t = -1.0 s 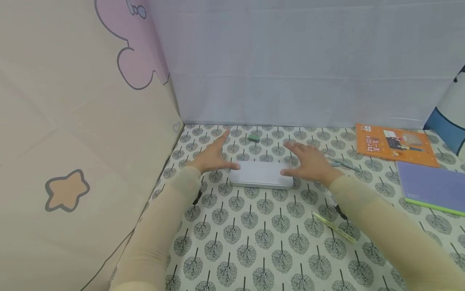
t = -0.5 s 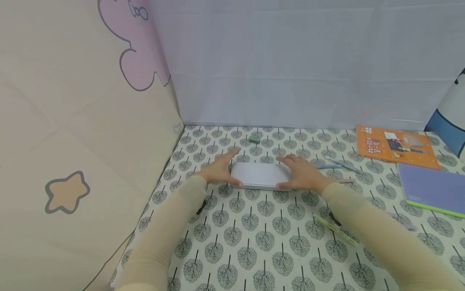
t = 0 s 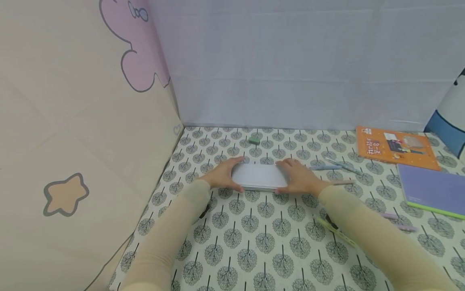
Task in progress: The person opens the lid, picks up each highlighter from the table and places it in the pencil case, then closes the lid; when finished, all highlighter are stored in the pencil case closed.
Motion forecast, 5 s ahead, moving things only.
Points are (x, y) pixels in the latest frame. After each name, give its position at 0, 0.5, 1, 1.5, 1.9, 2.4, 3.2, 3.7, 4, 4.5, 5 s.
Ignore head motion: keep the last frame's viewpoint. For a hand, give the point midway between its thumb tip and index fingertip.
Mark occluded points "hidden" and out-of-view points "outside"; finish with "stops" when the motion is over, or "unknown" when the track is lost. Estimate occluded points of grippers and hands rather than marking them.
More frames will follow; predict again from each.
white pencil case: (260, 177) (260, 177) (260, 177) (261, 176) (261, 176) (262, 172) (263, 167) stops
right hand: (274, 177) (276, 177) (276, 177) (276, 174) (278, 168) (282, 156) (290, 145) (293, 146) (294, 146) (293, 145) (296, 142)

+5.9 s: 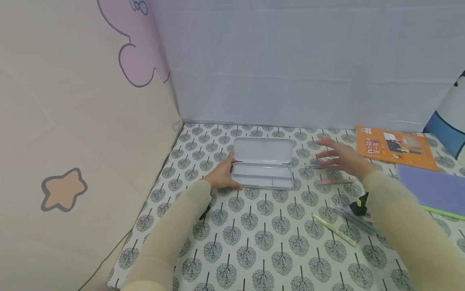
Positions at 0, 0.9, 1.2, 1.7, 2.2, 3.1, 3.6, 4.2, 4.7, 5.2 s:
blue highlighter: (324, 167) (324, 167) (324, 167) (324, 167) (319, 167) (315, 171) (312, 168) (282, 165) (263, 166) (255, 171)
right hand: (319, 141) (316, 154) (312, 160) (311, 166) (312, 170) (311, 171) (307, 168) (286, 166) (264, 168) (254, 172)

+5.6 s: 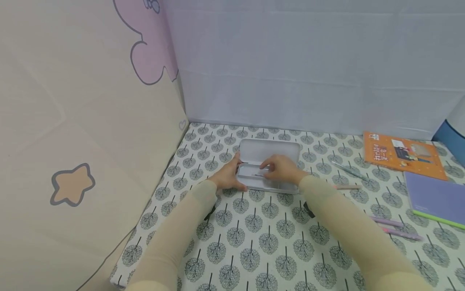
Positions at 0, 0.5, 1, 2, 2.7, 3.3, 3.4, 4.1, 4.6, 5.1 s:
green highlighter: (349, 171) (349, 171) (349, 171) (349, 171) (349, 171) (349, 170) (349, 170) (345, 169) (326, 165) (303, 168)
right hand: (261, 173) (269, 172) (285, 170) (333, 171) (350, 170) (349, 173) (349, 173) (345, 171) (328, 169) (305, 169)

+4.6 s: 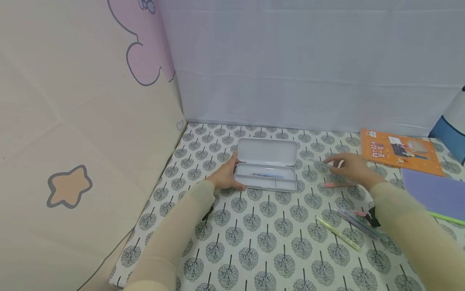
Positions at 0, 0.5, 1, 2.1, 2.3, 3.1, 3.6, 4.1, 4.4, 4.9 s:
green highlighter: (323, 163) (300, 166) (278, 167) (270, 170) stops
orange highlighter: (339, 185) (339, 185) (339, 185) (339, 185) (339, 185) (339, 185) (339, 185) (335, 184) (334, 185) (329, 186)
right hand: (326, 167) (302, 168) (281, 171) (288, 170) (296, 170) (320, 173) (328, 180) (328, 187) (326, 187) (320, 187)

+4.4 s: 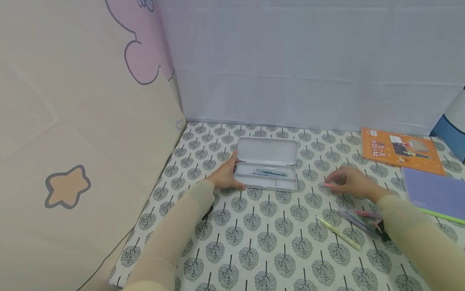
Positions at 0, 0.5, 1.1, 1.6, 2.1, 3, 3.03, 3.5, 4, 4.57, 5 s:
orange highlighter: (335, 185) (330, 186) (312, 178) (292, 172) (276, 172) stops
right hand: (326, 187) (320, 187) (302, 178) (285, 174) (269, 173) (270, 173) (271, 173) (288, 173) (307, 181) (328, 196) (346, 205)

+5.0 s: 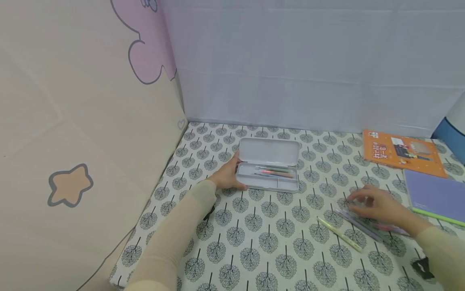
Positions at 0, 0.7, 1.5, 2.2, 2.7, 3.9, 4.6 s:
pink highlighter: (368, 215) (371, 216) (345, 197) (293, 177) (278, 171) (267, 169) (272, 170)
right hand: (348, 206) (357, 214) (335, 195) (287, 178) (271, 172) (264, 169) (289, 177)

